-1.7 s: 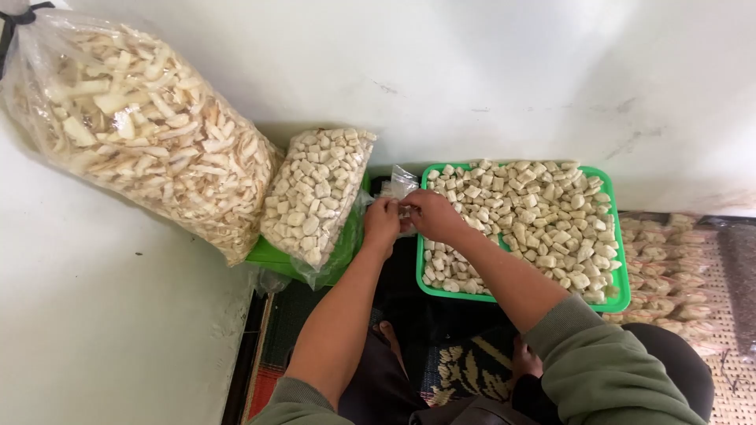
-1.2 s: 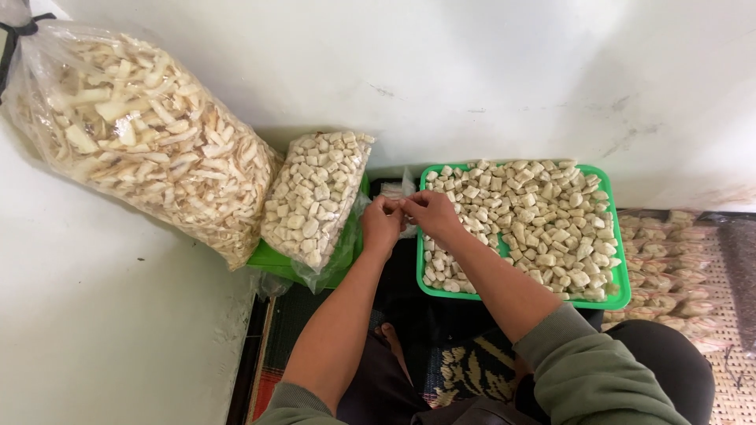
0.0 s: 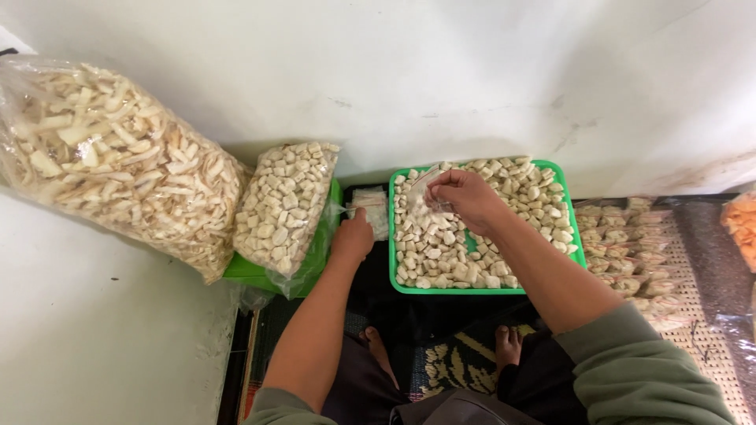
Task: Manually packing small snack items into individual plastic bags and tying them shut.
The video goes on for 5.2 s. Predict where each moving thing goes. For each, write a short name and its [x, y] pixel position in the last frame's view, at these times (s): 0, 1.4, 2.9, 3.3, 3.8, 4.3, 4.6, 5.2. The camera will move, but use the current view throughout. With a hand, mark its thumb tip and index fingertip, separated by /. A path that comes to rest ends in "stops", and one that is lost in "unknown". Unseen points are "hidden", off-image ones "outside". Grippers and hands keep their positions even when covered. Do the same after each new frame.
small clear zip bag: [425, 196] [444, 219] [437, 224] [440, 227] [437, 223] [431, 225] [448, 231] [445, 228]
left hand: [365, 224]/[360, 213] [450, 219]/[449, 215] [428, 225]/[429, 229] [442, 243]/[440, 245] [433, 236]/[438, 197] [413, 235]/[419, 209] [460, 273]/[461, 210] [435, 243]/[445, 212]
right hand: [431, 190]/[427, 185] [450, 210]/[454, 204] [454, 221]/[457, 216] [446, 231]/[451, 235] [458, 229]/[441, 228] [445, 238]/[447, 240] [439, 250]/[445, 245] [462, 237]/[454, 231]

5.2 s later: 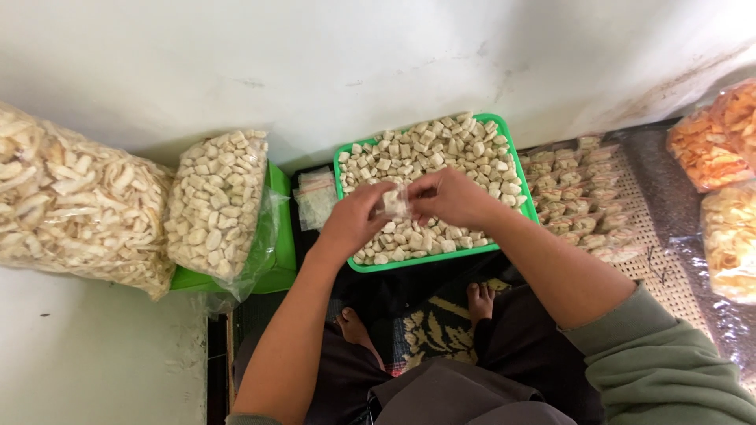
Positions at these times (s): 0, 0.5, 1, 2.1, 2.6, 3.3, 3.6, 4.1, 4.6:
small clear zip bag: [396, 202] [364, 191] [356, 187] [348, 184] [352, 186] [376, 190] [384, 196] [393, 186] [391, 185]
left hand: [389, 219]/[394, 185] [375, 211]/[362, 175] [370, 203]/[350, 169] [363, 195]/[343, 166] [367, 201]/[347, 169] [382, 212]/[371, 178] [400, 220]/[385, 180] [377, 188]/[376, 189] [368, 175]/[372, 172]
right hand: [412, 208]/[404, 203] [419, 200]/[415, 199] [391, 211]/[384, 193] [397, 219]/[396, 211] [398, 235]/[393, 222] [397, 198]/[393, 177] [398, 209]/[391, 189] [413, 200]/[412, 176] [405, 197]/[404, 188]

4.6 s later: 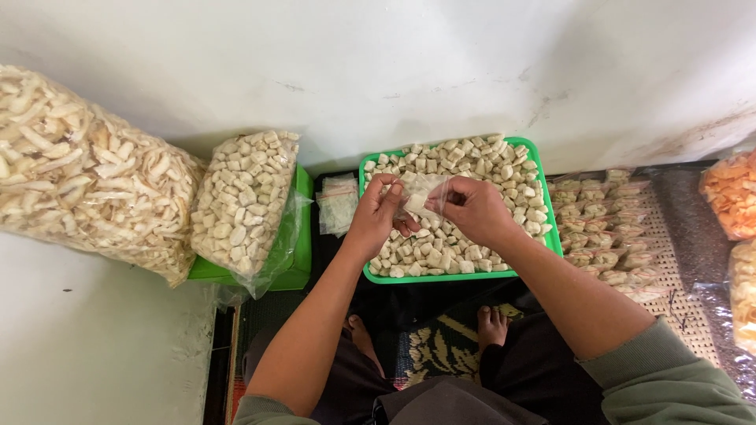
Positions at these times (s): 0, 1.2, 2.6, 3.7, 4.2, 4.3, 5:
pale snack piece: [411, 203] [390, 201] [394, 203] [408, 214] stops
pale snack piece: hidden hidden [438, 197] [420, 195] [413, 201] stops
left hand: [396, 184]/[400, 181] [380, 176]/[387, 176] [383, 178]/[388, 178] [396, 188]/[400, 190] stops
right hand: [431, 209]/[431, 201] [461, 206]/[448, 204] [439, 208]/[444, 194] [430, 204]/[437, 198] [424, 208]/[428, 202] [426, 209]/[428, 203] [436, 211]/[424, 206]

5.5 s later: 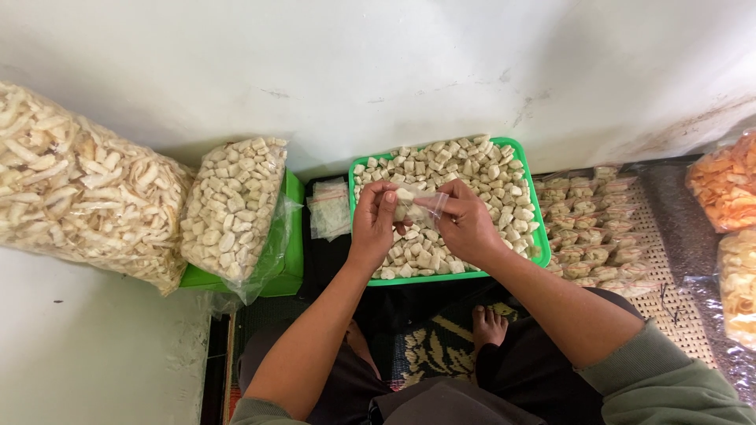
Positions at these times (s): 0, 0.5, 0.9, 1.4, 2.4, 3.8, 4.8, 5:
small clear zip bag: [417, 205] [415, 206] [416, 206] [416, 205] [398, 187] [374, 178] [385, 179] [404, 179]
pale snack piece: [404, 195] [401, 196] [400, 196] [400, 197] [380, 184] [355, 176] [370, 175] [389, 177]
left hand: [390, 192]/[396, 188] [388, 190]/[393, 186] [394, 191]/[400, 179] [397, 194]/[400, 178] [375, 174]/[376, 164] [343, 163]/[347, 156] [358, 160]/[362, 154] [377, 161]/[380, 157]
right hand: [435, 207]/[417, 202] [436, 206]/[411, 199] [443, 204]/[412, 195] [444, 207]/[410, 199] [486, 191]/[477, 187] [447, 174]/[445, 170] [439, 179]/[439, 166] [456, 181]/[455, 169]

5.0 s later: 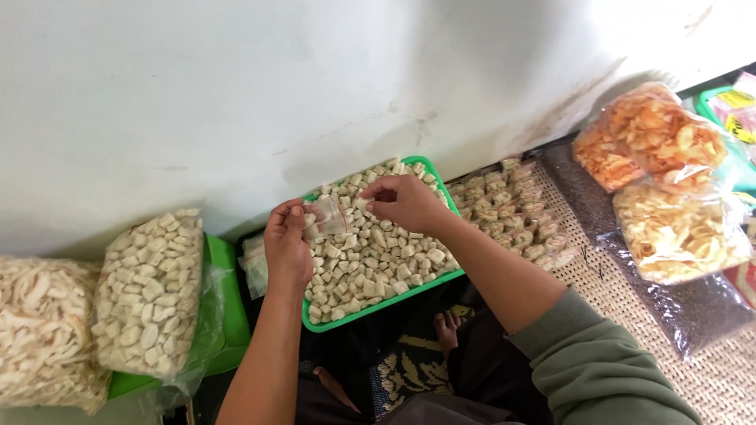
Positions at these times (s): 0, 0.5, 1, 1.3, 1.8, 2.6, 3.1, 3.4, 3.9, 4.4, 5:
small clear zip bag: [325, 217] [370, 219] [378, 222] [380, 219] [379, 217] [344, 207] [347, 205] stops
pale snack piece: [363, 204] [384, 215] [377, 218] [378, 214] [376, 212] hidden hidden hidden hidden hidden hidden
left hand: [293, 207]/[297, 203] [345, 207]/[347, 201] [358, 207]/[362, 203] [365, 212]/[362, 204] [368, 218]/[364, 203] [321, 201]/[321, 195] [335, 209]/[322, 192] stops
right hand: [370, 208]/[368, 197] [395, 225]/[393, 212] [389, 222]/[387, 216] [388, 217]/[387, 214] [385, 216]/[386, 211] [386, 237]/[382, 226] [441, 198]/[435, 194] [442, 204]/[441, 198] [437, 209]/[442, 209] [428, 207]/[441, 214] [423, 202]/[421, 186]

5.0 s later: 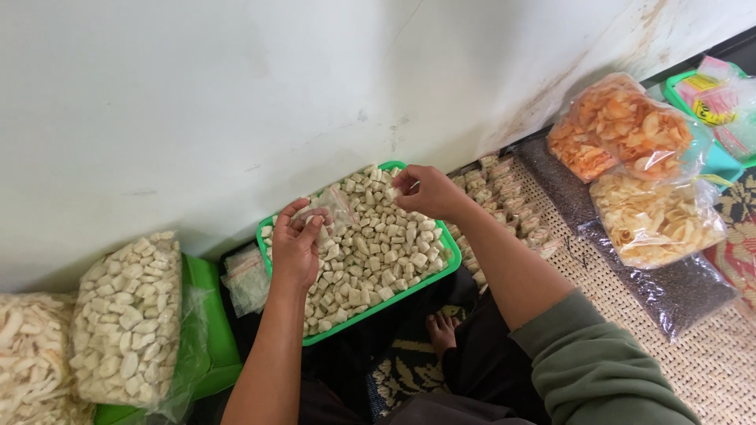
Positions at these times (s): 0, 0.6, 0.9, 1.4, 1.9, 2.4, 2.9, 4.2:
small clear zip bag: [331, 213] [315, 213] [303, 212] [283, 219] [275, 222] [287, 217] [315, 224] [336, 231]
pale snack piece: hidden hidden hidden hidden hidden [317, 198] [320, 209] [330, 225]
left hand: [316, 218]/[303, 201] [300, 217]/[282, 201] [289, 218]/[271, 202] [268, 225]/[248, 209] [262, 229]/[238, 215] [272, 225]/[248, 210] [309, 224]/[289, 204] [326, 232]/[324, 208]
right hand: [402, 202]/[399, 187] [391, 226]/[381, 216] [378, 220]/[371, 216] [340, 216]/[334, 211] [334, 218]/[331, 213] [324, 198]/[325, 189] [328, 211]/[330, 200] [345, 224]/[340, 225]

